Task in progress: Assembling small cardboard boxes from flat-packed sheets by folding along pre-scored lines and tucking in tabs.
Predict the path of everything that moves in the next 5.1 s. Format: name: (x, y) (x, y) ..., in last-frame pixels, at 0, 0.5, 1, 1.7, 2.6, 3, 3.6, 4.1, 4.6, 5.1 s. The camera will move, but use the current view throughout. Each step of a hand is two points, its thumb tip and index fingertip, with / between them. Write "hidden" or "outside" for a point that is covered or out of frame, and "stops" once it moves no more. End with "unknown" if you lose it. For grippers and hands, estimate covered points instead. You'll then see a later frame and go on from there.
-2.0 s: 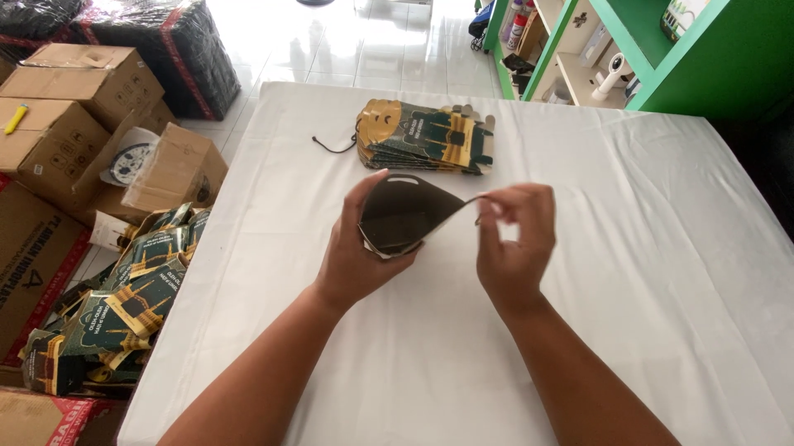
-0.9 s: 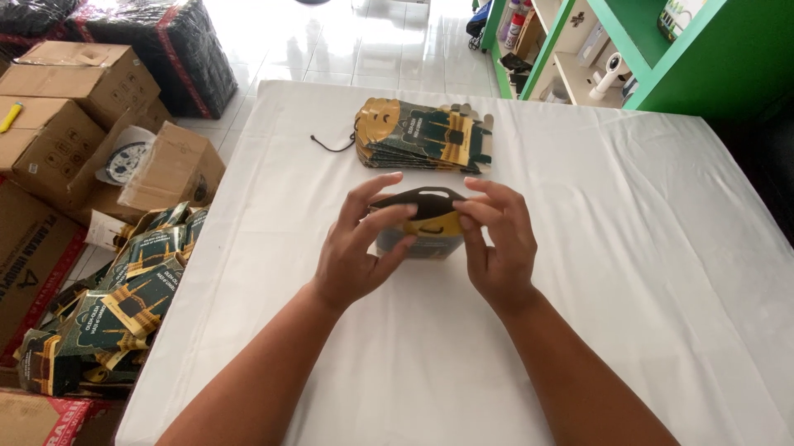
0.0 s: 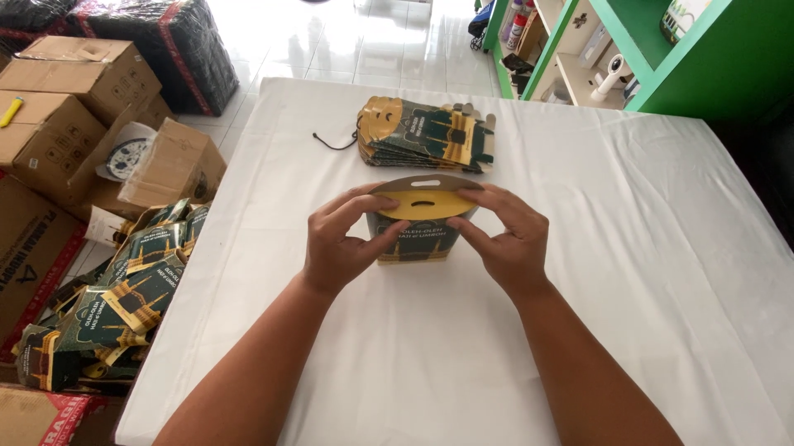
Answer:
green and gold cardboard gift box: (421, 224) (421, 225) (420, 225) (424, 232) (412, 216) (421, 216) (421, 206) (70, 165) hidden hidden
left hand: (406, 223)/(394, 206) (408, 223)/(396, 193) (387, 209)/(389, 220) (396, 215)/(415, 206) (416, 237)/(409, 232) (419, 235)/(405, 205) (410, 240)/(386, 185) (17, 195)/outside (180, 190)/(173, 178) (386, 211)/(386, 198)
right hand: (450, 221)/(462, 192) (451, 222)/(470, 182) (472, 211)/(462, 216) (468, 214)/(441, 210) (433, 221)/(435, 220) (435, 222)/(440, 211) (448, 212)/(490, 162) (448, 225)/(460, 188) (429, 231)/(431, 203) (419, 209)/(428, 178)

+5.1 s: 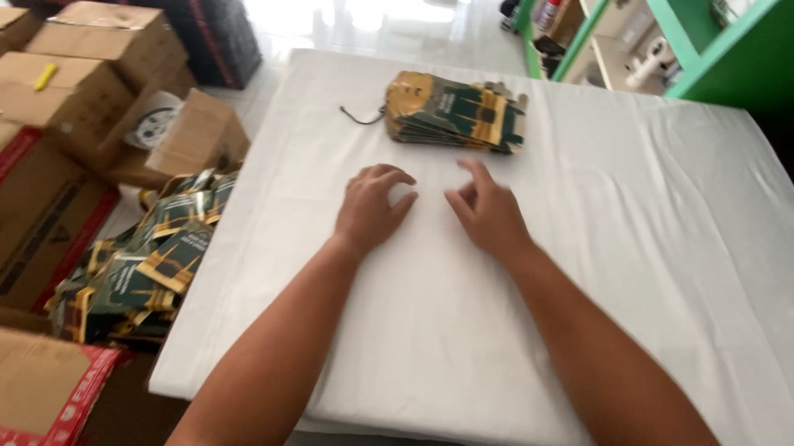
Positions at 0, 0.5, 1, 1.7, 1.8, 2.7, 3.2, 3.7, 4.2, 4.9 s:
green and gold cardboard gift box: (455, 107) (452, 111) (466, 166) (453, 165) (453, 168) (441, 176) (456, 190) (458, 203) (454, 196) (468, 197)
left hand: (414, 196)/(414, 182) (414, 201)/(413, 185) (343, 145)/(392, 143) (434, 187)/(421, 169) (433, 190)/(422, 167) (459, 218)/(408, 141) (453, 227)/(399, 165) (424, 206)/(438, 193) (445, 206)/(431, 156) (465, 239)/(461, 207)
right hand: (447, 193)/(457, 162) (483, 142)/(479, 143) (538, 158)/(513, 149) (478, 183)/(468, 163) (480, 183)/(475, 159) (464, 212)/(544, 156) (471, 208)/(482, 186) (473, 215)/(473, 196) (501, 210)/(477, 194) (469, 228)/(480, 207)

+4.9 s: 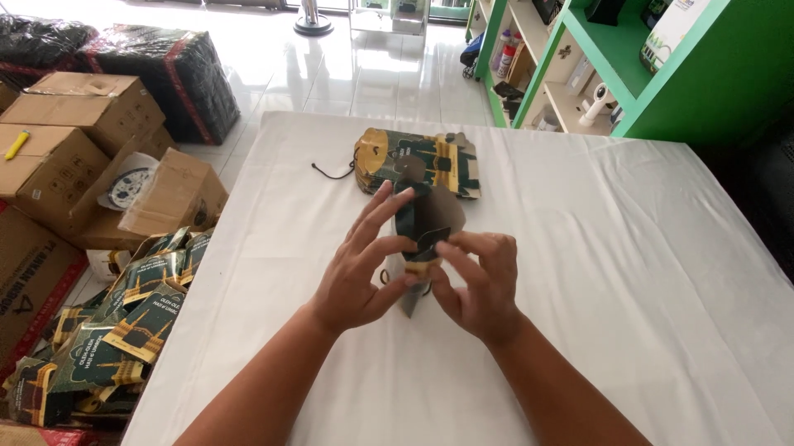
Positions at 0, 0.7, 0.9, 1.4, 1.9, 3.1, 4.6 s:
green and gold cardboard gift box: (422, 242) (428, 237) (426, 235) (433, 232) (422, 233) (416, 225) (432, 239)
left hand: (424, 281)/(420, 250) (420, 273)/(417, 254) (420, 271)/(415, 248) (405, 254)/(405, 218) (419, 282)/(422, 244) (417, 265)/(409, 257) (417, 265)/(396, 264)
right hand: (429, 269)/(437, 250) (426, 258)/(417, 252) (425, 263)/(439, 252) (467, 238)/(465, 220) (424, 273)/(418, 252) (421, 264)/(411, 258) (430, 243)/(438, 254)

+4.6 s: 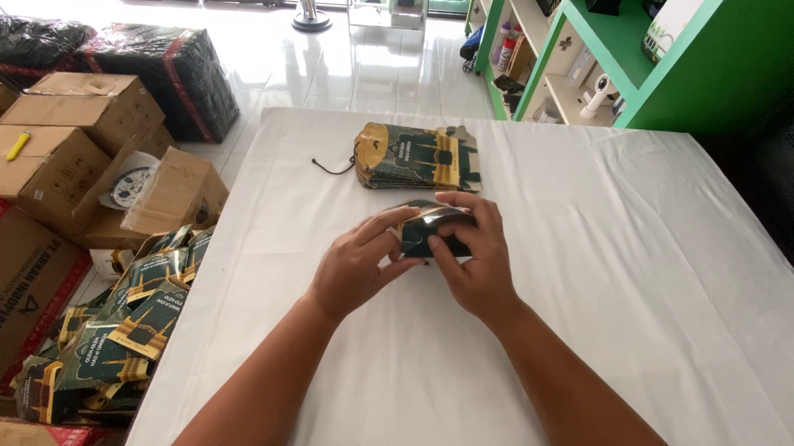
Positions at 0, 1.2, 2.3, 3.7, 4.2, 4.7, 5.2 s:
green and gold cardboard gift box: (432, 232) (414, 237) (406, 217) (403, 231) (424, 241) (426, 238) (411, 222)
left hand: (417, 258)/(397, 257) (419, 256)/(419, 242) (407, 237)/(393, 201) (418, 321)/(393, 188) (427, 288)/(425, 242) (426, 283)/(415, 241) (436, 289)/(398, 213)
right hand: (430, 236)/(438, 247) (422, 247)/(428, 238) (431, 236)/(432, 209) (396, 309)/(416, 233) (452, 252)/(445, 210) (436, 239)/(447, 204) (398, 282)/(445, 195)

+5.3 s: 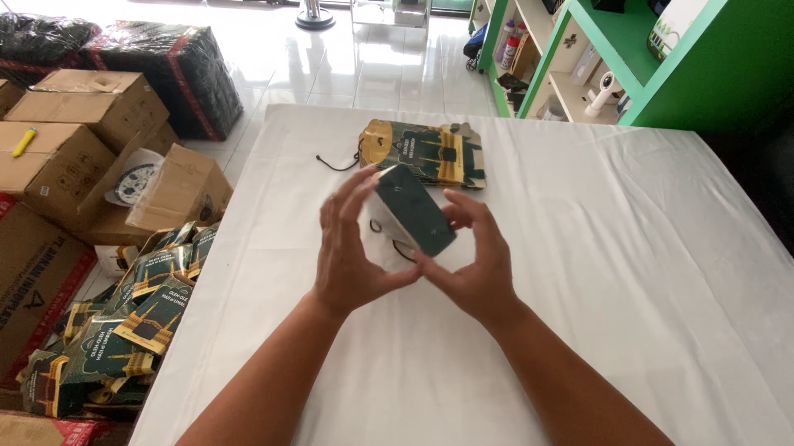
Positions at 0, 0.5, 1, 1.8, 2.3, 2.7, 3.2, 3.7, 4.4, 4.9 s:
green and gold cardboard gift box: (411, 213) (411, 240) (418, 224) (422, 223) (402, 213) (415, 226) (418, 229) (410, 226) (424, 245) (415, 229)
left hand: (437, 266)/(377, 184) (418, 265)/(398, 215) (411, 239)/(394, 199) (430, 262)/(379, 173) (419, 247)/(359, 174) (422, 255)/(381, 187) (424, 261)/(390, 190) (428, 257)/(378, 179) (429, 272)/(413, 207) (428, 262)/(383, 188)
right hand: (414, 257)/(448, 194) (423, 266)/(429, 211) (430, 246)/(462, 193) (433, 235)/(482, 172) (451, 213)/(460, 199) (498, 215)/(498, 215) (485, 263)/(450, 218) (426, 257)/(466, 234) (452, 256)/(438, 252) (454, 232)/(456, 228)

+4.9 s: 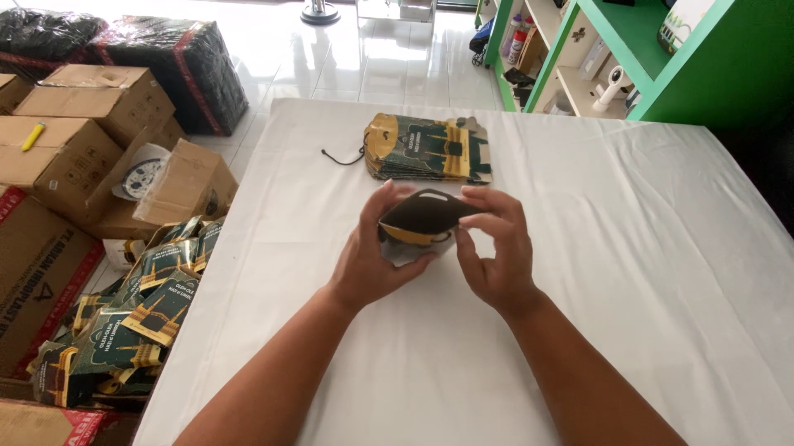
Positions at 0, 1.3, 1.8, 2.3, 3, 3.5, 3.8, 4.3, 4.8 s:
green and gold cardboard gift box: (422, 223) (419, 220) (419, 226) (426, 234) (425, 230) (430, 200) (419, 179) (125, 147) hidden
left hand: (434, 256)/(389, 181) (398, 223)/(386, 201) (385, 216)/(386, 223) (401, 232)/(418, 213) (385, 212)/(415, 206) (410, 238)/(395, 196) (399, 219)/(380, 181) (102, 173)/(75, 164) (198, 203)/(191, 194)
right hand: (461, 227)/(463, 222) (453, 224)/(461, 195) (444, 228)/(457, 224) (452, 221)/(436, 213) (478, 209)/(437, 211) (432, 216)/(443, 215) (454, 212)/(447, 216) (485, 222)/(478, 230) (442, 229)/(435, 235)

